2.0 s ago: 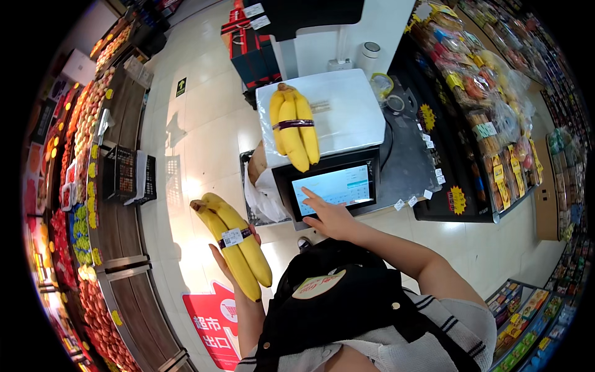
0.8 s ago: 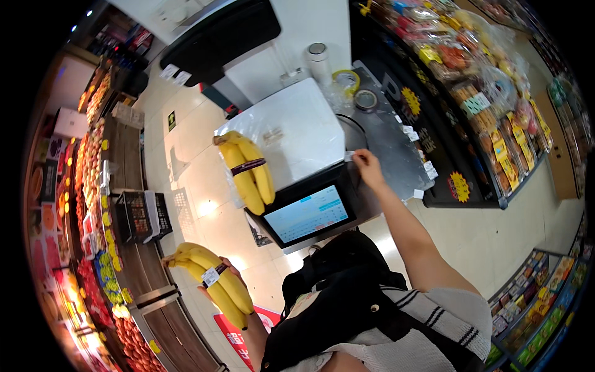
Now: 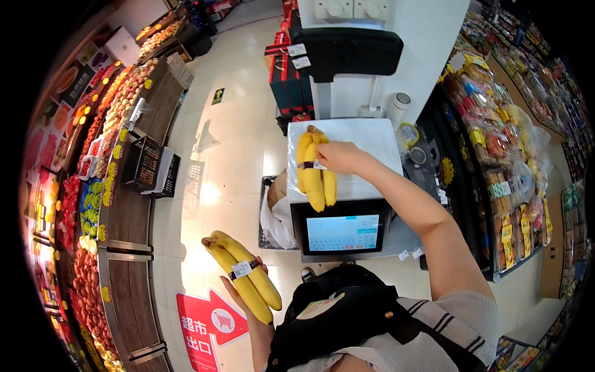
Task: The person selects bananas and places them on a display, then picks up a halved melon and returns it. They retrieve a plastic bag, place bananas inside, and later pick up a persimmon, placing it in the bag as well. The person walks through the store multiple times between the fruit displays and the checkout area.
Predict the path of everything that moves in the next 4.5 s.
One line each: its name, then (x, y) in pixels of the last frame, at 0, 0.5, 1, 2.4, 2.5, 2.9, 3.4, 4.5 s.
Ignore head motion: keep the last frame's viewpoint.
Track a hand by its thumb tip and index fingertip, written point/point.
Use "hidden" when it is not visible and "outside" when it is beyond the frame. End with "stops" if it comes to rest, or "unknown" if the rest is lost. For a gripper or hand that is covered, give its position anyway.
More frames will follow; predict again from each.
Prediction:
long taped banana bunch: (244, 275) (249, 266) (252, 265) outside outside outside outside outside
taped banana bunch: (315, 168) (315, 168) (321, 159) (123, 314) (118, 325) (111, 347) (102, 349) (116, 360)
white price label: (320, 165) (322, 162) (330, 156) hidden hidden hidden hidden (110, 363)
left hand: (218, 277)/(242, 255) (224, 270)/(247, 249) (232, 274)/(249, 251) outside outside outside outside outside
right hand: (321, 161)/(325, 158) (324, 165)/(330, 154) (323, 144)/(325, 120) (112, 306)/(115, 309) (108, 318)/(111, 321) (102, 341)/(105, 343) (94, 345)/(96, 346) (111, 360)/(110, 357)

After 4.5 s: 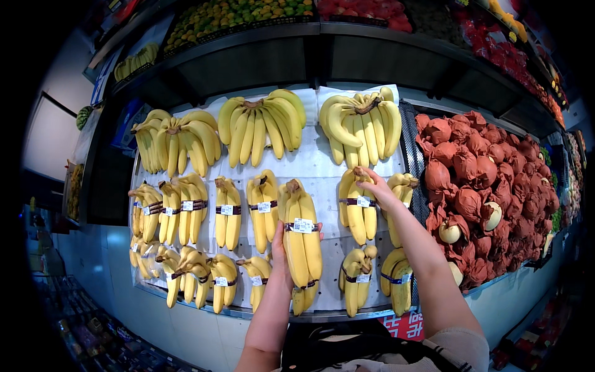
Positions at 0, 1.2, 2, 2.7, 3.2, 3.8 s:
long taped banana bunch: (300, 232) (330, 211) (325, 212) (308, 218) stops
taped banana bunch: (359, 205) (374, 181) stops
small taped banana bunch: (304, 297) (304, 297) (304, 297) (304, 297) (304, 297) (261, 288)
left hand: (279, 221)/(308, 217) (305, 193)/(322, 196) (312, 200)/(301, 198) (254, 336)/(267, 343) (249, 336)/(259, 344) (268, 265)/(268, 259)
right hand: (358, 184)/(356, 168) (320, 178)/(321, 176) (314, 187)/(325, 166) (369, 267)/(367, 293) outside outside

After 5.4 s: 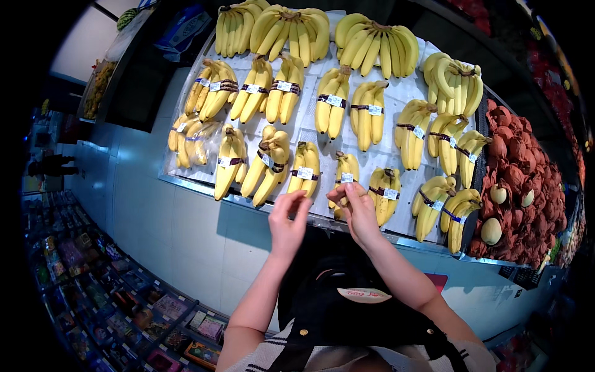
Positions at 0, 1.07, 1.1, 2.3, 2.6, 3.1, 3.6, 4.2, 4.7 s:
banana stem piece: (337, 197) (360, 354) (358, 355) outside hidden hidden hidden hidden hidden
left hand: (304, 200)/(305, 197) (406, 315)/(399, 314) (407, 321)/(401, 320) (449, 344)/(446, 343) (426, 332)/(422, 332) (507, 298)/(504, 298) (564, 231)/(564, 226) (553, 189)/(556, 184) (559, 189)/(564, 181)
right hand: (348, 186)/(335, 189) (360, 347)/(359, 343) (356, 349)/(355, 344) outside outside (482, 334)/(479, 333) (562, 254)/(559, 251) (559, 229)/(556, 227) (560, 215)/(555, 212)

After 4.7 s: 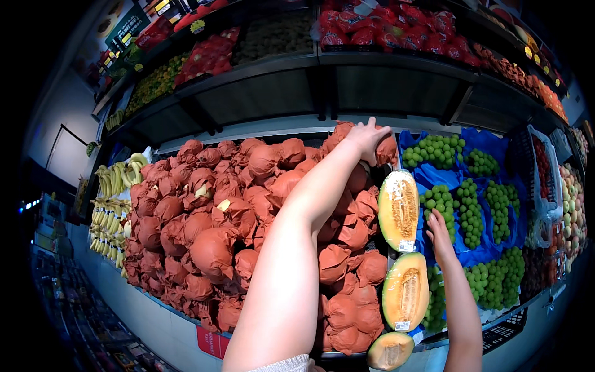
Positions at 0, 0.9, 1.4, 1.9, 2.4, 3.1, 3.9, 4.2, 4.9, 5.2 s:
fruit wrapped in red paper: (383, 149) (271, 157) hidden hidden hidden hidden hidden hidden hidden hidden
medium melon half: (399, 210) (398, 210) (395, 209) (395, 183) (397, 178) stops
large melon half: (405, 291) (405, 291) (405, 291) (405, 291) (405, 291) (406, 266) (403, 259) stops
small melon half: (390, 351) (390, 351) (390, 351) (390, 351) (390, 351) (390, 351) (392, 345) (393, 337) stops
left hand: (367, 162)/(388, 132) (280, 167)/(274, 140) (399, 159)/(384, 170) (395, 133)/(380, 145) (386, 220)/(379, 224) (381, 246)/(390, 248) (355, 342)/(361, 343) (365, 335)/(369, 330) (375, 300)/(374, 296) (371, 314)/(367, 312)
right hand: (433, 216)/(432, 211) (420, 196)/(406, 198) (421, 196)/(405, 201) (418, 167)/(401, 174) (442, 251)/(426, 251) (429, 243)/(412, 245) (419, 337)/(408, 330) (418, 334)/(408, 323) (416, 309)/(402, 306) (409, 311)/(403, 307)

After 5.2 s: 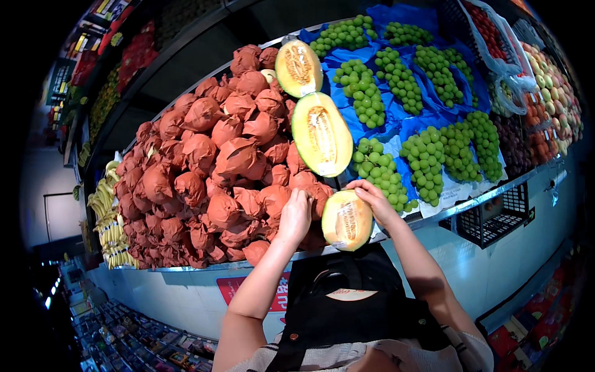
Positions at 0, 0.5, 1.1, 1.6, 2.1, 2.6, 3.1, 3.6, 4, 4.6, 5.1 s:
round fruit wrapped in red paper: (314, 200) (206, 216) (125, 211) (173, 230) (181, 228) (179, 230) (178, 223) hidden hidden hidden hidden
empty red paper wrapper: hidden hidden hidden hidden hidden (243, 238) (229, 242) (266, 249) hidden hidden hidden
left hand: (312, 198)/(307, 198) (182, 227)/(185, 226) (106, 225)/(112, 225) (154, 233)/(157, 234) (192, 245)/(172, 239) (213, 254)/(201, 242) (187, 262)/(184, 254) (242, 298)/(246, 286) outside/(360, 371) (431, 369)/(429, 367) outside/(432, 369)
right hand: (357, 190)/(350, 187) (354, 176)/(347, 175) (375, 174)/(370, 168) (375, 177)/(372, 168) (229, 257)/(209, 230) (193, 237)/(167, 220) (197, 248)/(186, 237) (231, 326)/(234, 309) outside outside outside

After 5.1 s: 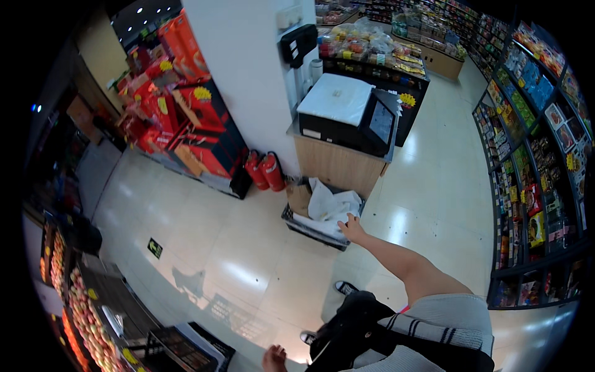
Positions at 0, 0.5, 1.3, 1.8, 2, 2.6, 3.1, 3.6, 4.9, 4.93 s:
left hand: (272, 350)/(274, 346) (313, 358)/(313, 355) (469, 354)/(467, 351) (490, 365)/(486, 363) (491, 344)/(489, 344) (516, 339)/(515, 339) (526, 356)/(526, 356) (536, 360)/(536, 359) unknown
right hand: (337, 224)/(347, 218) (340, 246)/(342, 242) (367, 319)/(370, 317) outside outside outside outside unknown

